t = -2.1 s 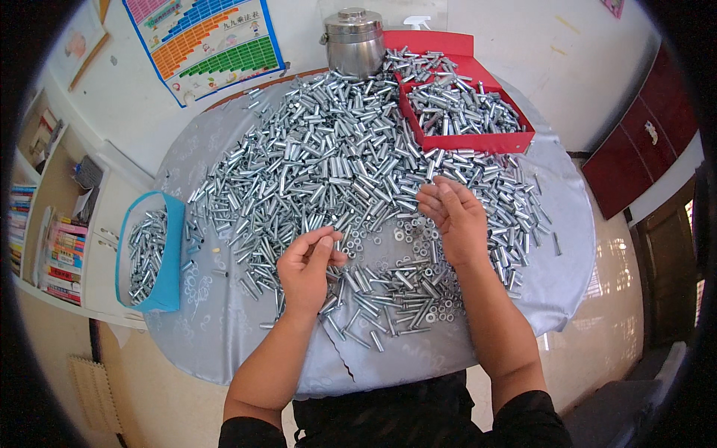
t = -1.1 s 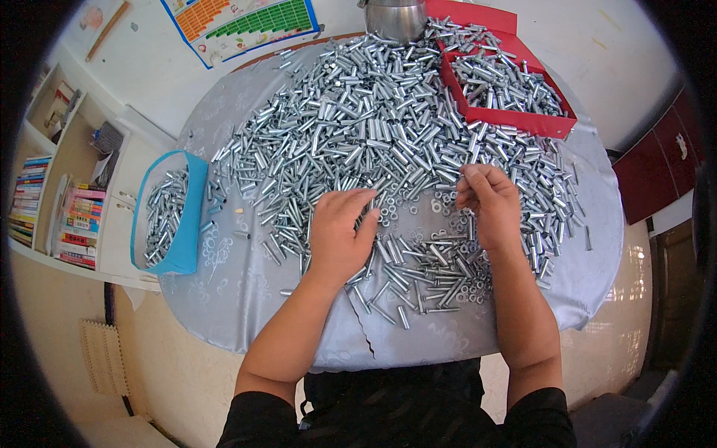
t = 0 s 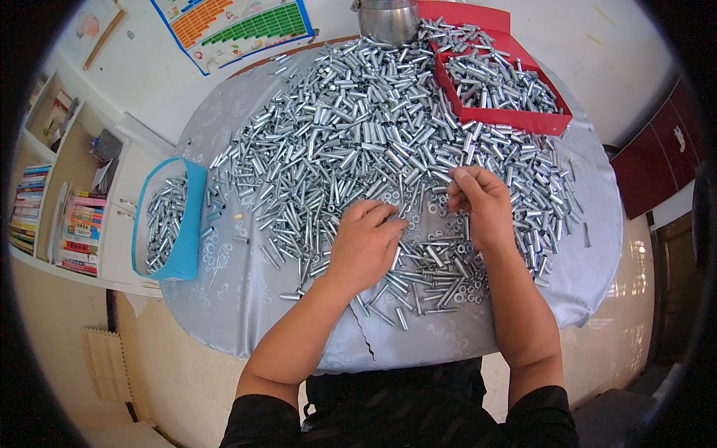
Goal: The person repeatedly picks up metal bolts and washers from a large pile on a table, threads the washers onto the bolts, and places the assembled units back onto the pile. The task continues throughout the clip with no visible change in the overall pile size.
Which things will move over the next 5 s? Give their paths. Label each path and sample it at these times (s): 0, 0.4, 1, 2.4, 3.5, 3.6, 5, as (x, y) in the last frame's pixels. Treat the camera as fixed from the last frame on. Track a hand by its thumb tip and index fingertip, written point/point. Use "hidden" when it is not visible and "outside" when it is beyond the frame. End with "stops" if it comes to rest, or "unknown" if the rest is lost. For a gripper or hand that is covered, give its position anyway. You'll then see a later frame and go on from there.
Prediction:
silver metal sleeve: hidden hidden hidden (416, 214) (414, 205) (414, 204) (385, 205)
left hand: (398, 233)/(403, 221) (386, 228)/(388, 220) (386, 232)/(388, 226) (373, 216)/(370, 201) (372, 211)/(382, 199) (372, 210)/(383, 199) (373, 212)/(377, 202)
right hand: (460, 173)/(452, 176) (449, 195)/(445, 197) (442, 266)/(431, 245) (429, 222)/(424, 208) (430, 212)/(427, 204) (430, 211)/(427, 203) (443, 212)/(443, 205)

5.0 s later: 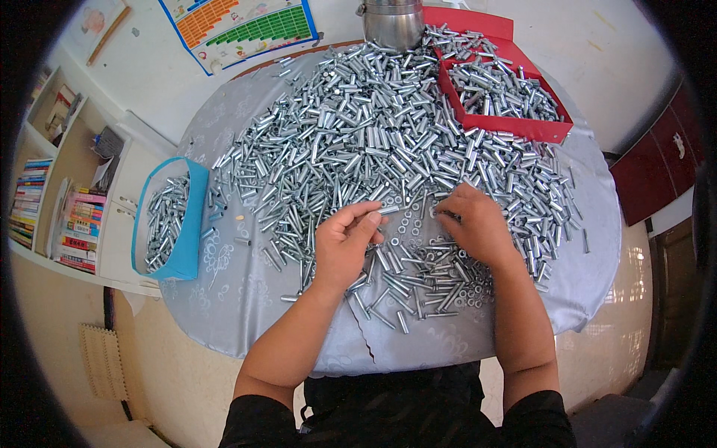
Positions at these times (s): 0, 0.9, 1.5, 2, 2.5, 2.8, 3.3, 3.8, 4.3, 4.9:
silver bolt: (383, 211) (390, 216) (394, 219) (400, 222) (393, 217) (394, 218) (397, 220) (398, 221) hidden hidden
silver metal sleeve: (388, 209) (394, 215) (399, 218) (404, 221) (397, 215) (399, 216) (401, 218) (402, 220) hidden hidden
left hand: (375, 216)/(379, 206) (385, 225)/(387, 211) (388, 229)/(391, 214) (391, 230)/(394, 217) (386, 226)/(390, 213) unknown
right hand: (445, 217)/(444, 211) (432, 217)/(433, 209) (424, 220)/(423, 216) (424, 220)/(422, 214) (427, 231)/(428, 225) (427, 240)/(422, 236) (428, 241)/(422, 235) (428, 239)/(426, 233) (430, 234)/(428, 226) (426, 232)/(428, 224)

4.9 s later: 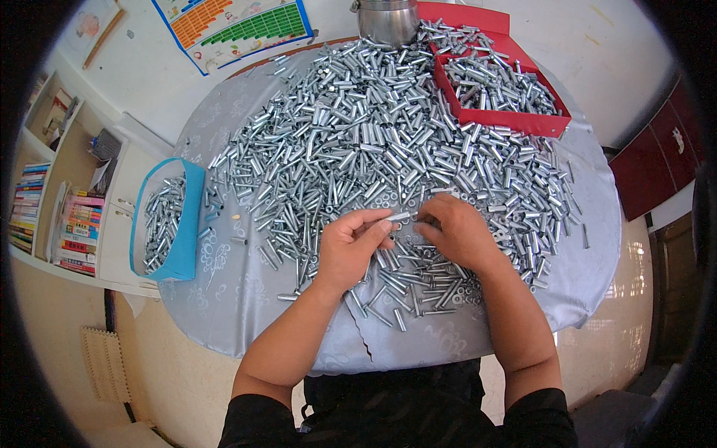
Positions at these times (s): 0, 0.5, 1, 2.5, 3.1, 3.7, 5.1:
right hand: (423, 229)/(425, 221) (421, 229)/(424, 224) (423, 215)/(421, 212) (424, 205)/(425, 202) (420, 215)/(420, 206) (422, 229)/(417, 217) (418, 209)/(421, 219)

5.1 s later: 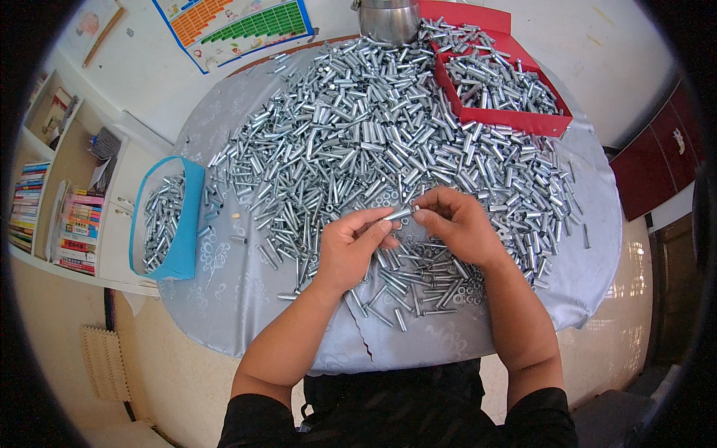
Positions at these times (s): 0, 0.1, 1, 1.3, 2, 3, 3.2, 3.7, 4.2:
left hand: (386, 225)/(391, 211) (389, 226)/(394, 212) (389, 227)/(396, 214) (389, 227)/(396, 215) (390, 227)/(397, 216) (387, 224)/(392, 213) (386, 225)/(392, 212) (356, 205)/(362, 196) (346, 202)/(350, 193)
right hand: (420, 208)/(422, 218) (422, 210)/(424, 220) (419, 214)/(420, 210) (417, 218)/(419, 216) (417, 213)/(417, 214) (418, 221)/(417, 216) (419, 219)/(417, 217) (460, 186)/(450, 179) (470, 170)/(455, 170)

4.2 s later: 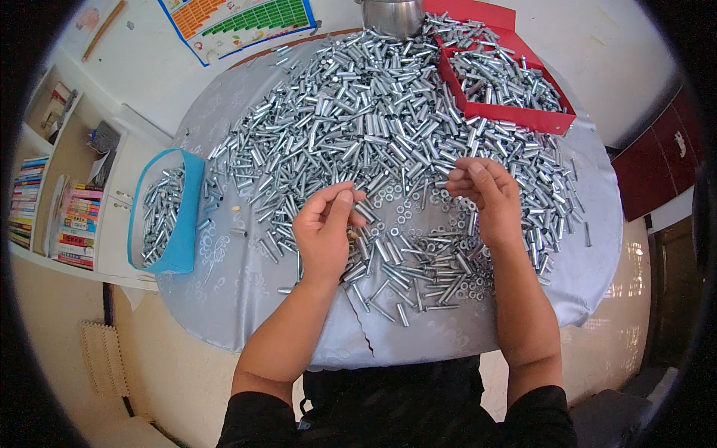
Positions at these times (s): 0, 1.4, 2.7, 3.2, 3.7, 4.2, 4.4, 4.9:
silver bolt: hidden hidden (359, 187) (379, 193) (388, 202) (391, 205) stops
silver metal sleeve: hidden hidden hidden (424, 191) (410, 197) (407, 200) (411, 199) (404, 206)
left hand: (348, 195)/(353, 186) (409, 254)/(409, 246) (347, 196)/(347, 188) (363, 201)/(364, 194) (375, 208)/(375, 201) (382, 210)/(390, 193) (386, 213)/(394, 196) (389, 212)/(397, 199)
right hand: (474, 164)/(458, 164) (452, 177)/(445, 180) (405, 260)/(395, 238) (433, 192)/(431, 184) (425, 199)/(424, 192) (423, 206)/(421, 193) (424, 202)/(423, 192) (423, 206)/(423, 206)

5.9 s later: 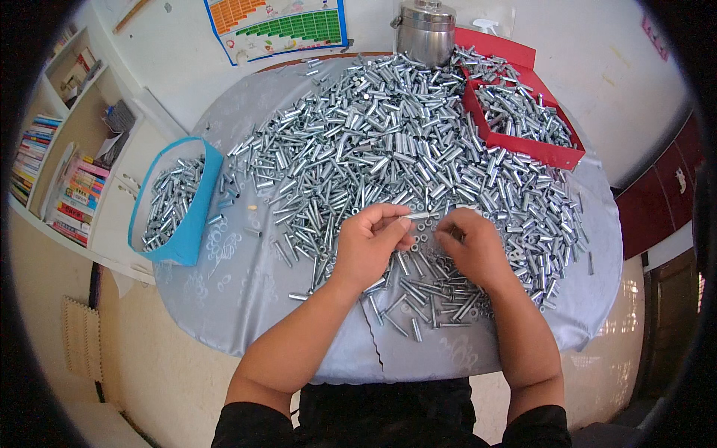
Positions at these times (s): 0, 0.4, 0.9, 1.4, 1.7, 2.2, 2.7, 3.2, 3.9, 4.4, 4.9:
left hand: (404, 221)/(408, 213) (408, 223)/(414, 216) (411, 226)/(416, 218) (406, 221)/(411, 213) (407, 223)/(413, 214) (400, 218)/(405, 209) (396, 213)/(399, 203) (404, 219)/(407, 211) (407, 221)/(413, 212) (394, 211)/(397, 203) (402, 218)/(406, 210)
right hand: (443, 236)/(445, 229) (444, 227)/(446, 222) (445, 227)/(446, 219) (447, 248)/(445, 243) (447, 253)/(444, 247) (457, 222)/(459, 218) (445, 230)/(445, 223) (450, 215)/(449, 211) (443, 222)/(440, 214) (435, 233)/(425, 223) (445, 215)/(440, 206)

